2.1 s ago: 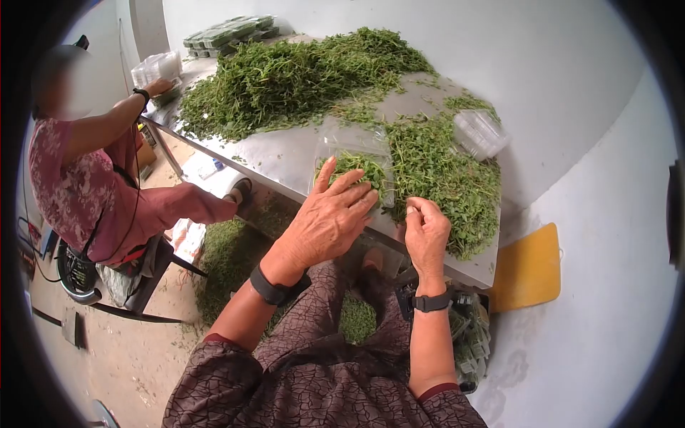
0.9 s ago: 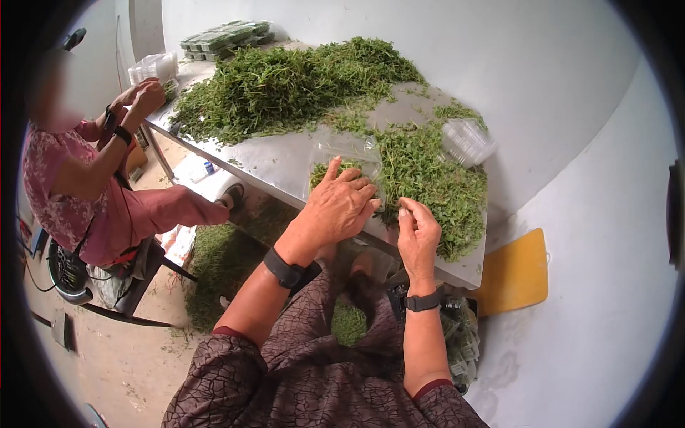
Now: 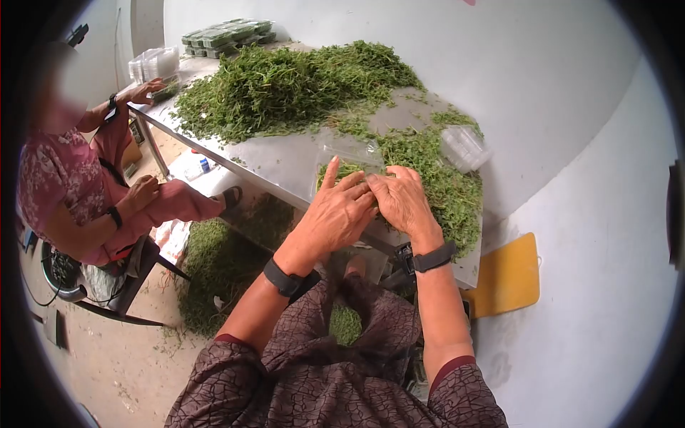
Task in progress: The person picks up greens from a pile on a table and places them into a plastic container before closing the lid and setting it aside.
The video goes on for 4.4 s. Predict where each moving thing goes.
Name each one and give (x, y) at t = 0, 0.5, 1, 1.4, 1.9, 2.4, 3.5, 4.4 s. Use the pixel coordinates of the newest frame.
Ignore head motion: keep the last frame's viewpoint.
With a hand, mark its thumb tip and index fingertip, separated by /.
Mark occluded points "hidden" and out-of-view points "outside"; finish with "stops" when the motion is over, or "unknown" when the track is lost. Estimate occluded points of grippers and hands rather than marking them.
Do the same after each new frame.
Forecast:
left hand: (368, 209)/(375, 193) (336, 215)/(342, 195) (362, 207)/(368, 190) (371, 195)/(378, 182) (366, 192)/(372, 183) (343, 200)/(346, 185) (356, 208)/(359, 193) (338, 206)/(345, 187)
right hand: (371, 177)/(373, 176) (392, 175)/(389, 169) (392, 189)/(392, 185) (392, 190)/(393, 190) (406, 177)/(404, 177) (390, 173)/(387, 160) (373, 185)/(375, 187) (393, 198)/(388, 187)

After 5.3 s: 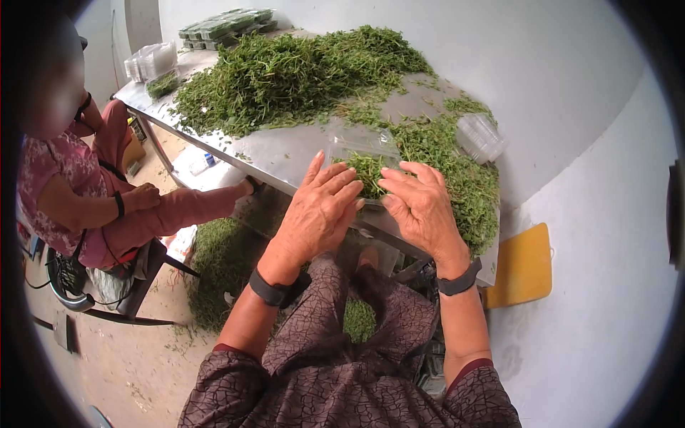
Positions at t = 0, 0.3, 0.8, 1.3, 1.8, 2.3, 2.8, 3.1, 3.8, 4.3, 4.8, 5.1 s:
left hand: (353, 202)/(359, 183) (356, 200)/(359, 186) (373, 284)/(379, 273) (348, 294)/(347, 290) (349, 294)/(343, 293) (354, 292)/(348, 290) stops
right hand: (385, 197)/(388, 183) (382, 190)/(384, 179) (427, 170)/(425, 149) (441, 161)/(440, 143) (447, 161)/(447, 162) (424, 149)/(423, 141) (442, 158)/(443, 159) (462, 156)/(464, 157) (423, 145)/(419, 135) (433, 199)/(426, 183) (437, 186)/(436, 179) (418, 204)/(430, 201)

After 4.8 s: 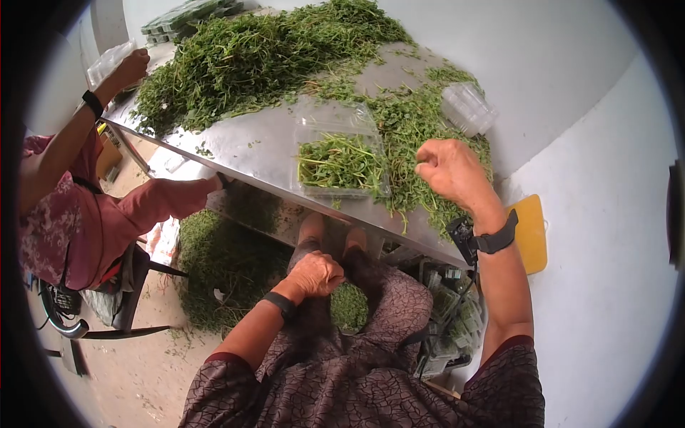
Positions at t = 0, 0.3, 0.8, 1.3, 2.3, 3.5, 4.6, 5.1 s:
right hand: (423, 166)/(422, 158) (403, 187)/(416, 183) (442, 142)/(437, 142) (399, 142)/(397, 137) (409, 127)/(404, 119) (417, 139)/(416, 130) (419, 145)/(412, 135) (387, 129)/(391, 108)

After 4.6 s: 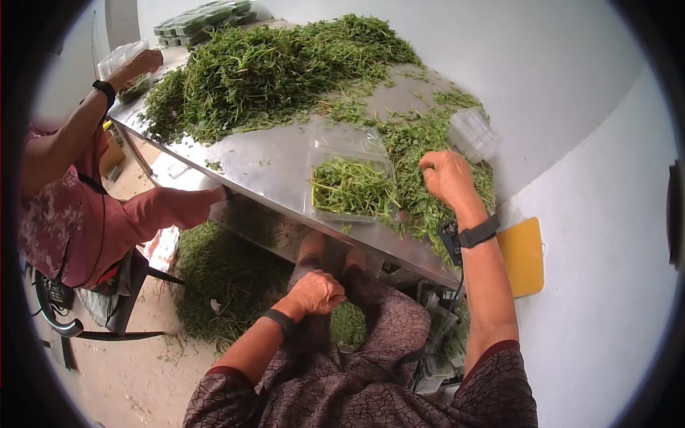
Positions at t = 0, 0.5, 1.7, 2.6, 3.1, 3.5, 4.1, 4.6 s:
left hand: (342, 300)/(334, 298) (342, 300)/(335, 298) (318, 274)/(317, 279) (311, 211)/(311, 198) (357, 227)/(347, 200) (328, 214)/(327, 182) (323, 224)/(321, 202) (335, 224)/(329, 199)
right hand: (427, 172)/(420, 161) (402, 159)/(405, 138) (407, 206)/(392, 216) (396, 212)/(393, 226) (395, 211)/(394, 226) (402, 210)/(394, 226) (391, 209)/(391, 224) (390, 208)/(389, 219)

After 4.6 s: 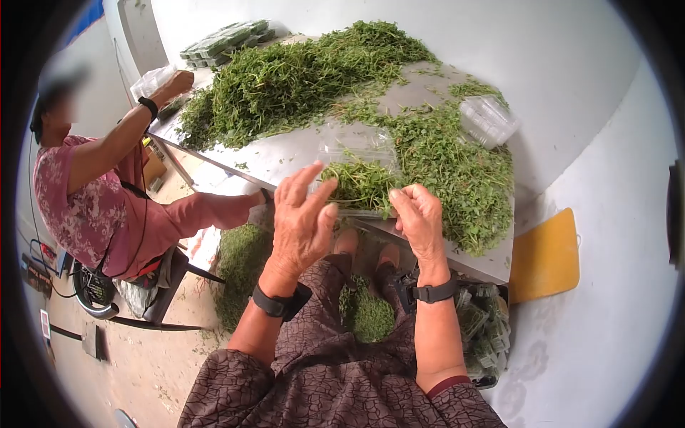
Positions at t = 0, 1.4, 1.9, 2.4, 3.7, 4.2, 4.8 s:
small green sprig: hidden hidden (461, 151) (438, 117) (377, 198) hidden hidden
left hand: (334, 203)/(330, 183) (311, 153)/(310, 155) stops
right hand: (392, 192)/(394, 203) (445, 154)/(457, 134) (462, 157)/(458, 155) (438, 124)/(435, 114) (382, 201)/(391, 202) (374, 207)/(377, 185) (382, 196)/(391, 176)

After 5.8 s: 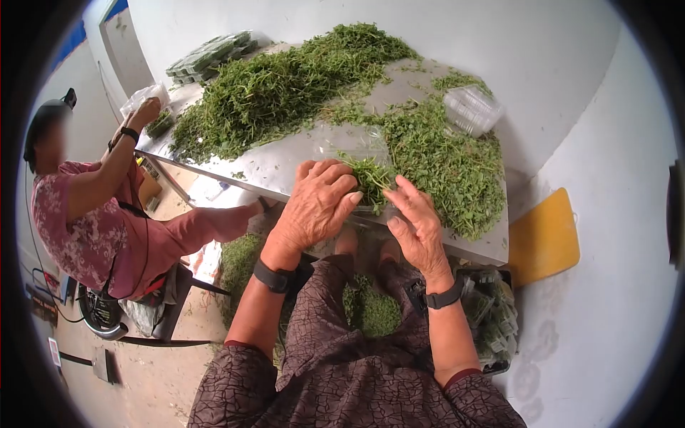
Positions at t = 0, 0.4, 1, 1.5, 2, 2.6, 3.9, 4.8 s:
clear plastic clamshell container: (360, 171) (360, 171) (356, 176) (361, 173) (355, 191) (351, 196) (347, 199) (348, 202)
left hand: (357, 196)/(351, 186) (306, 170)/(308, 163) (316, 185)/(320, 178) (322, 165)/(323, 165) (317, 200)/(313, 195) (317, 208)/(312, 205) (311, 212)/(310, 206) (311, 213)/(311, 208)
right hand: (388, 219)/(387, 192) (396, 217)/(395, 192) (409, 205)/(415, 172) (410, 202)/(412, 172) (398, 212)/(400, 186) (374, 226)/(382, 209) (332, 245)/(336, 222) (404, 219)/(405, 199)

